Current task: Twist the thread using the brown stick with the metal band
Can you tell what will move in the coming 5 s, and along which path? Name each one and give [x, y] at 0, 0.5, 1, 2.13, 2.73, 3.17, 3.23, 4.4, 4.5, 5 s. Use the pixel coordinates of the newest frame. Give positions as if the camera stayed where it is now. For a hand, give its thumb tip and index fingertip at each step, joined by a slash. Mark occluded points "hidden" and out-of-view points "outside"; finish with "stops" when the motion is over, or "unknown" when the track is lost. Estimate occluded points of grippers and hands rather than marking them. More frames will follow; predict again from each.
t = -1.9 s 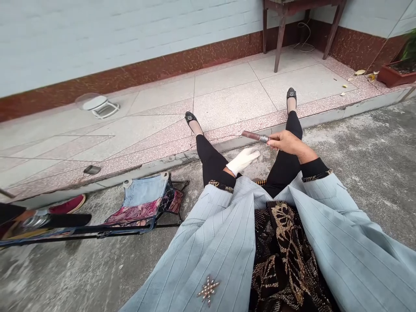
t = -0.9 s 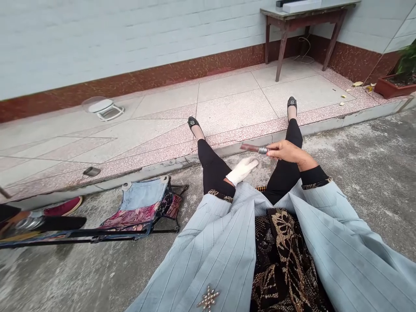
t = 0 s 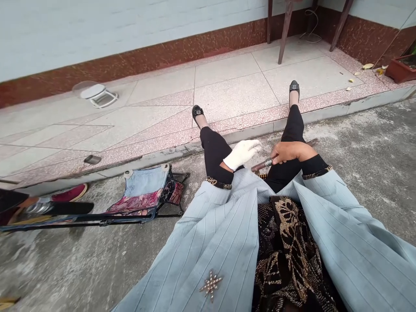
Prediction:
brown stick with metal band: [269, 162] [272, 132] [265, 147] [265, 144] [274, 146] [265, 136] [266, 132] [265, 138] [268, 132] [272, 156]
left hand: [260, 147]/[261, 151] [265, 154]/[265, 159] [260, 149]/[260, 154] [263, 148]/[261, 155] [263, 149]/[262, 153] [261, 147]/[260, 154] [263, 151]/[262, 158] [264, 150]/[263, 157] [265, 153]/[265, 159] [261, 150]/[262, 153]
right hand: [274, 163]/[275, 165] [274, 136]/[275, 139] [269, 151]/[266, 153] [269, 149]/[262, 147] [277, 148]/[278, 147] [268, 143]/[263, 141] [269, 137]/[264, 135] [268, 141]/[264, 142] [269, 137]/[267, 138] [276, 157]/[277, 159]

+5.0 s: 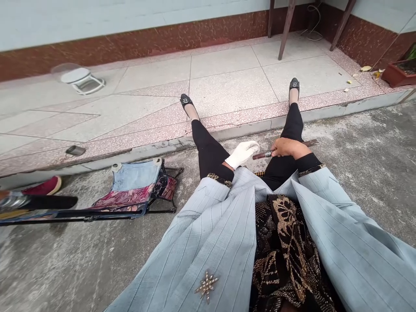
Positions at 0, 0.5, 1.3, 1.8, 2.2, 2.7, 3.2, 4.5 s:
brown stick with metal band: [269, 154] [263, 141] [270, 155] [266, 128] [268, 140] [268, 158] [266, 130] [265, 131]
left hand: [258, 148]/[259, 151] [262, 147]/[261, 153] [260, 151]/[261, 155] stops
right hand: [273, 155]/[274, 157] [265, 144]/[262, 146] [274, 156]/[275, 158] [266, 134]/[267, 138] [270, 143]/[272, 143] [272, 160]/[275, 162] [267, 135]/[268, 139] [266, 136]/[266, 139]

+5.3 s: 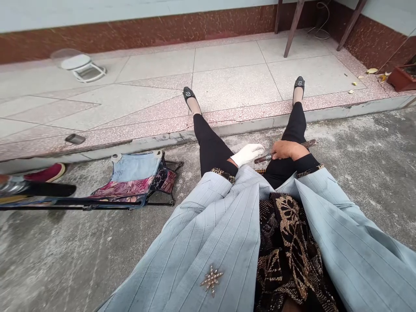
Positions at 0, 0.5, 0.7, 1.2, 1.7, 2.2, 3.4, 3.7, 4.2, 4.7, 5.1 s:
brown stick with metal band: [270, 157] [269, 126] [268, 127] [270, 151] [263, 140] [272, 136] [272, 134] [271, 154] [266, 145] [271, 135] [270, 148]
left hand: [264, 151]/[263, 154] [260, 142]/[262, 151] [266, 149]/[265, 156] [264, 151]/[263, 156] [262, 141]/[260, 148] [265, 148]/[262, 154] [264, 146]/[261, 153] [261, 144]/[259, 150] stops
right hand: [275, 159]/[276, 160] [269, 131]/[271, 135] [267, 132]/[268, 135] [274, 153]/[275, 152] [266, 145]/[264, 146] [275, 140]/[276, 140] [274, 138]/[275, 138] [276, 156]/[279, 158] [269, 149]/[267, 150] [274, 139]/[275, 140] [275, 152]/[276, 153]

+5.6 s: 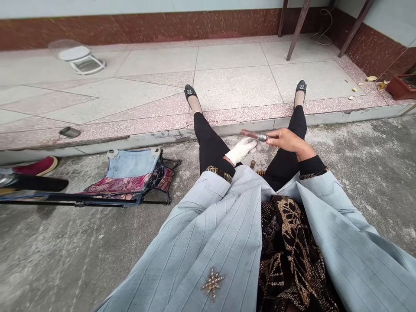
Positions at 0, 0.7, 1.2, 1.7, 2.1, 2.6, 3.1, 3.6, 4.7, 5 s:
brown stick with metal band: [263, 138] [270, 150] [268, 158] [267, 134] [271, 138] [268, 144] [270, 131] [271, 153] [272, 152] [267, 158]
left hand: [259, 140]/[259, 149] [263, 152]/[260, 156] [264, 152]/[263, 155] [263, 146]/[261, 153] [264, 149]/[263, 153] [260, 143]/[259, 148] [266, 151]/[264, 158] [264, 152]/[262, 156] [264, 150]/[262, 155] [263, 149]/[261, 152]
right hand: [266, 143]/[264, 145] [274, 153]/[274, 150] [272, 161]/[275, 163] [268, 139]/[272, 143] [273, 141]/[275, 142] [269, 148]/[269, 150] [270, 135]/[271, 139] [274, 155]/[275, 155] [277, 154]/[279, 156] [271, 160]/[272, 163]

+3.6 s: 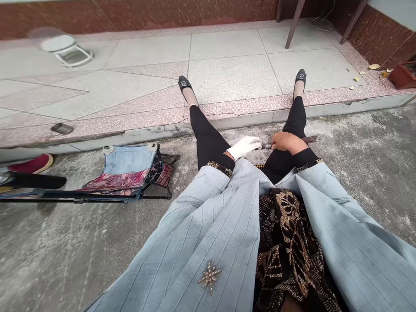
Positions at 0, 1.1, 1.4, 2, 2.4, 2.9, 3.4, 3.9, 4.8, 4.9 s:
brown stick with metal band: [269, 146] [271, 145] [265, 151] [268, 141] [269, 150] [269, 109] [272, 137] [268, 131] [270, 146] [269, 125]
left hand: [262, 144]/[261, 149] [262, 142]/[260, 148] [262, 141]/[259, 145] [265, 149]/[262, 152] [262, 145]/[260, 148] [265, 141]/[264, 148] [260, 136]/[260, 138] [264, 133]/[261, 138] [262, 130]/[263, 133] [262, 128]/[262, 133]
right hand: [273, 148]/[274, 148] [275, 147]/[277, 149] [270, 153]/[270, 156] [272, 144]/[274, 142] [275, 152]/[277, 153] [270, 115]/[269, 118] [277, 139]/[278, 143] [272, 135]/[265, 134] [276, 148]/[271, 149] [273, 134]/[267, 133]

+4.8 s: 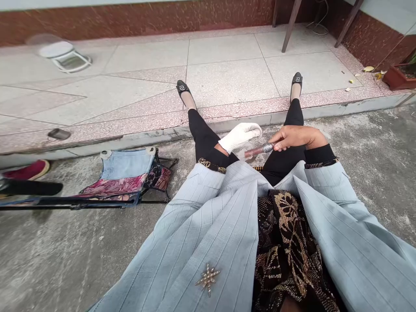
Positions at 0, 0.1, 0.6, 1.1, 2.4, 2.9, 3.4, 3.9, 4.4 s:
brown stick with metal band: [268, 147] [267, 127] [271, 108] [269, 141] [270, 145] [267, 113] [270, 121] [259, 119] [266, 106]
left hand: [260, 132]/[261, 135] [260, 130]/[261, 135] [261, 144]/[260, 149] [254, 132]/[255, 135] [260, 137]/[260, 141] [264, 145]/[262, 152] [256, 137]/[256, 141] [258, 129]/[258, 137] [256, 147]/[256, 152]
right hand: [274, 149]/[269, 151] [271, 135]/[265, 135] [272, 113]/[272, 117] [276, 142]/[277, 145] [277, 147]/[277, 150] [270, 119]/[270, 123] [275, 125]/[276, 127] [265, 124]/[257, 122] [269, 113]/[266, 115]

